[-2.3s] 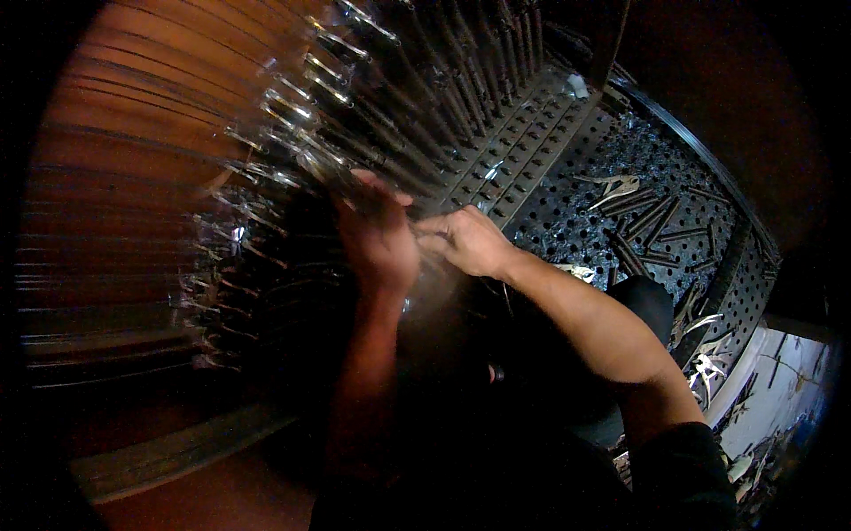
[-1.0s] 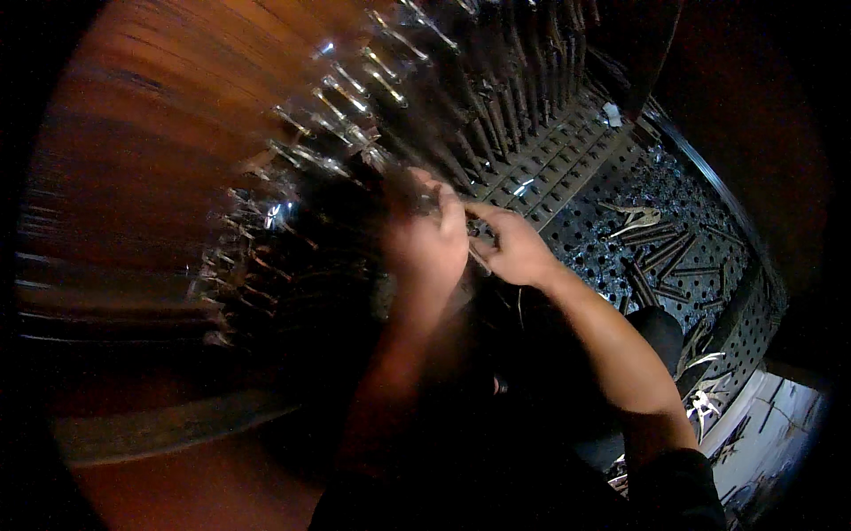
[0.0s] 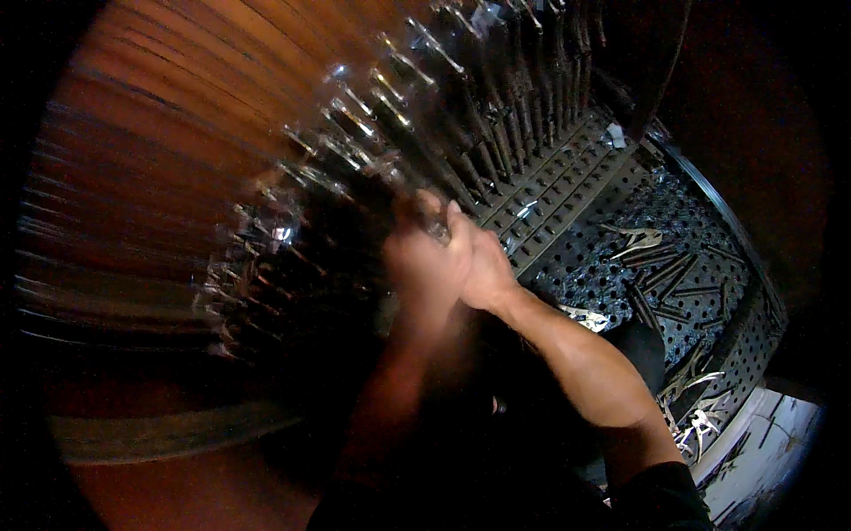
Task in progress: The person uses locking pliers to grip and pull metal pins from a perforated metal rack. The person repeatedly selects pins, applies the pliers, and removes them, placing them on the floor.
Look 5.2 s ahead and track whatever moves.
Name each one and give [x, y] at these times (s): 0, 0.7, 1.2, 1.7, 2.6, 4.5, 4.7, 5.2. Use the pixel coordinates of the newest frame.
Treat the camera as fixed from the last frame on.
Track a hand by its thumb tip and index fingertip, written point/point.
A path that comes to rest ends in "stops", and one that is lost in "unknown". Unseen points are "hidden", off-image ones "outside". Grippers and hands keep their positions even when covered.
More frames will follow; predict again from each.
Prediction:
silver locking pliers: [410, 196] [411, 199] [412, 205] [397, 201] [410, 205] [412, 187] [424, 171] hidden
left hand: [449, 206]/[432, 202] [447, 204]/[436, 193] [450, 225]/[444, 206] [442, 221]/[441, 204] [455, 221]/[457, 212] [458, 212]/[432, 198] [466, 195]/[445, 194] [469, 211]/[428, 183]
right hand: [437, 223]/[435, 206] [432, 251]/[442, 205] [439, 266]/[449, 219] [458, 262]/[457, 244] [490, 252]/[476, 216] [435, 241]/[439, 206] [515, 234]/[537, 191] [691, 230]/[676, 209]

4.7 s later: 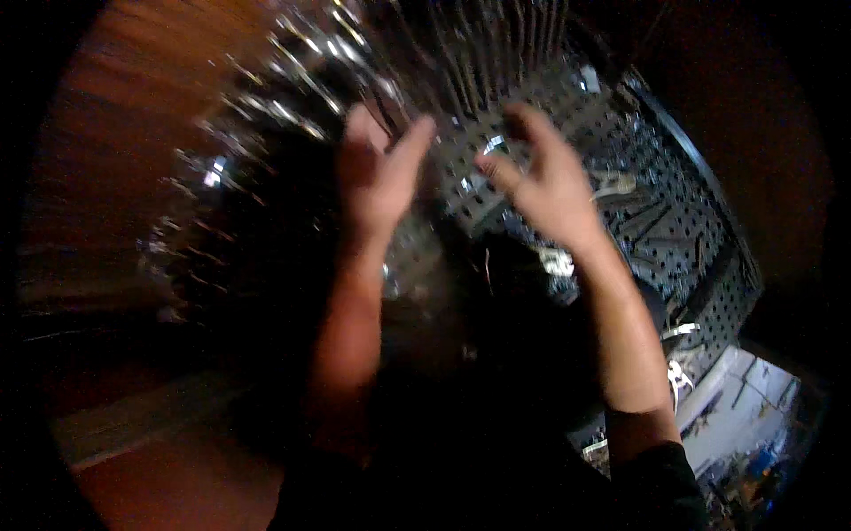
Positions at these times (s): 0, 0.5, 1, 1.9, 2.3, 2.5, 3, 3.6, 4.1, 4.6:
silver locking pliers: [556, 262] [556, 262] [556, 262] [526, 258] [554, 261] [535, 276] [463, 268] [399, 256] [326, 306] [314, 274]
left hand: [428, 120]/[404, 121] [432, 135]/[384, 108] [401, 310]/[394, 277] [442, 308]/[433, 266] [429, 301]/[418, 254] [447, 270]/[432, 208] [471, 309]/[505, 287] [428, 233]/[446, 250] [438, 249]/[449, 270] [462, 274]/[462, 288]
right hand: [485, 161]/[510, 117] [683, 170]/[663, 149] [579, 281]/[580, 265] [566, 267]/[565, 257] [585, 262]/[584, 243] [615, 238]/[612, 218] [496, 240]/[491, 215] [507, 284]/[475, 294] [472, 312]/[471, 309] [477, 312]/[489, 308]

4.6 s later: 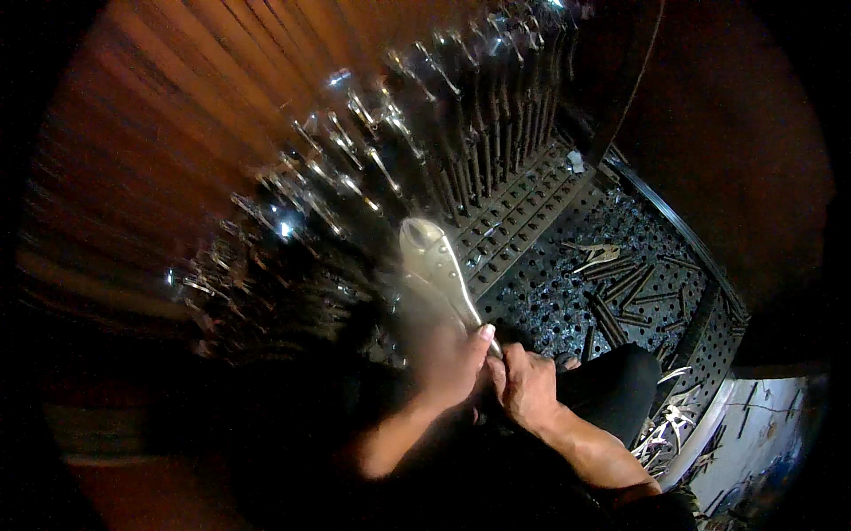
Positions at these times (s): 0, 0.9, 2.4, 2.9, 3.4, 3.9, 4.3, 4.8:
silver locking pliers: [439, 276] [427, 287] [390, 296] [387, 299] [383, 297] [421, 308] [412, 300] [430, 291]
left hand: [478, 329]/[477, 344] [465, 329]/[474, 313] [425, 320]/[449, 308] [417, 325]/[441, 311] [418, 332]/[440, 312] [464, 340]/[471, 341] [445, 336]/[467, 332] [475, 330]/[489, 313]
right hand: [491, 363]/[502, 359] [515, 352]/[507, 380] [494, 372]/[505, 354] [498, 368]/[491, 380] [488, 380]/[498, 371] [484, 373]/[473, 355] [491, 369]/[478, 378] [495, 372]/[505, 370]

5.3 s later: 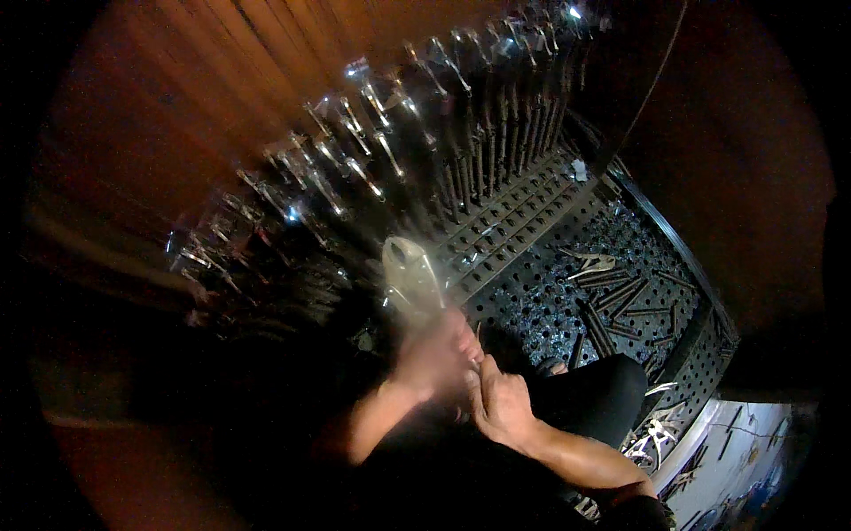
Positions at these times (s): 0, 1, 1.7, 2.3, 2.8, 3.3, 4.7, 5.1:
silver locking pliers: [416, 285] [433, 360] [419, 368] [409, 376] [409, 373] [440, 352] hidden hidden
silver locking pliers: [593, 264] [593, 264] [593, 264] [593, 264] [593, 264] [593, 264] [593, 273] [583, 222]
left hand: [456, 321]/[452, 333] [466, 399]/[463, 385] [460, 406]/[458, 406] [451, 411]/[442, 410] [417, 420]/[430, 399] [448, 372]/[469, 365] [499, 324]/[481, 315] [572, 262]/[588, 248]
right hand: [468, 376]/[476, 364] [482, 414]/[482, 420] [461, 433]/[458, 422] [452, 442]/[455, 430] [475, 433]/[478, 429] [471, 426]/[484, 406] [602, 299]/[593, 309] [624, 314]/[611, 321]

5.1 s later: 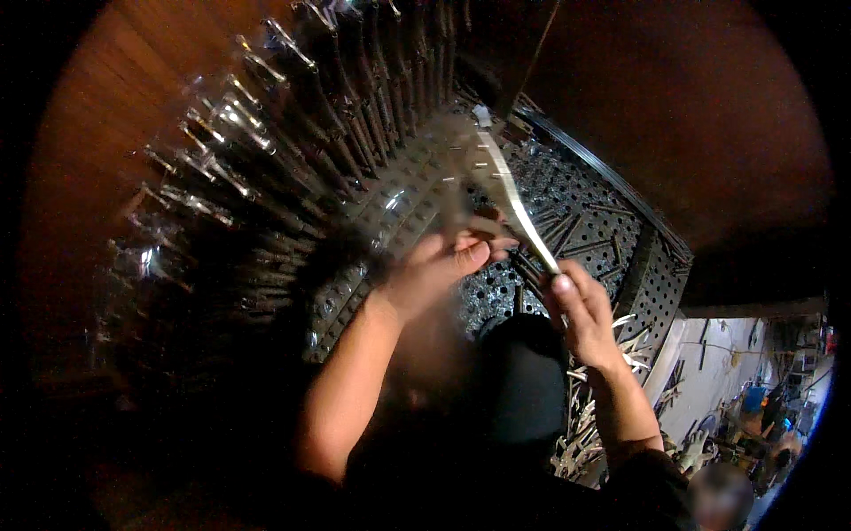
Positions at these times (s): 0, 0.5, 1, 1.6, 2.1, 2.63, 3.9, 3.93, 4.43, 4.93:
silver locking pliers: [489, 179] [334, 267] [339, 269] [350, 270] [366, 279] [363, 281] [329, 313] [329, 307] [327, 315] [345, 305]
left hand: [475, 237]/[496, 213] [385, 289]/[418, 229] [398, 303]/[429, 243] [404, 306]/[437, 251] [416, 309]/[434, 258] [419, 305]/[431, 321] [387, 321]/[391, 346] [386, 320]/[390, 345] [379, 339]/[387, 346] [389, 326]/[398, 339]
right hand: [555, 281]/[542, 288] [502, 316]/[492, 347] [497, 344]/[476, 342] [480, 334]/[463, 360] [487, 329]/[472, 358] [454, 355]/[434, 343] [420, 379]/[427, 371] [420, 378]/[423, 374] [411, 382]/[405, 362] [416, 391]/[416, 372]

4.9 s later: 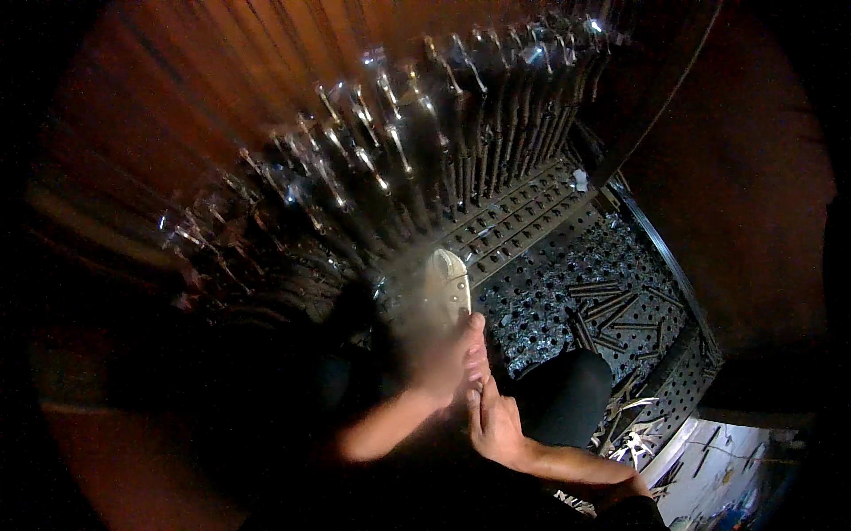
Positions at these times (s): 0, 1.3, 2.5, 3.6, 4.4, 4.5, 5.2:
silver locking pliers: [449, 295] [386, 372] [406, 325] [448, 346] [451, 342] [440, 336] [499, 248]
left hand: [476, 326]/[478, 341] [422, 405]/[435, 387] [413, 334]/[420, 336] [455, 366]/[460, 370] [453, 370]/[453, 368] [457, 352]/[462, 359] [523, 272]/[500, 248]
right hand: [471, 394]/[474, 379] [454, 431]/[453, 415] [473, 358]/[466, 352] [505, 346]/[490, 328] [510, 344]/[497, 323] [508, 348]/[497, 329] [518, 308]/[515, 250]

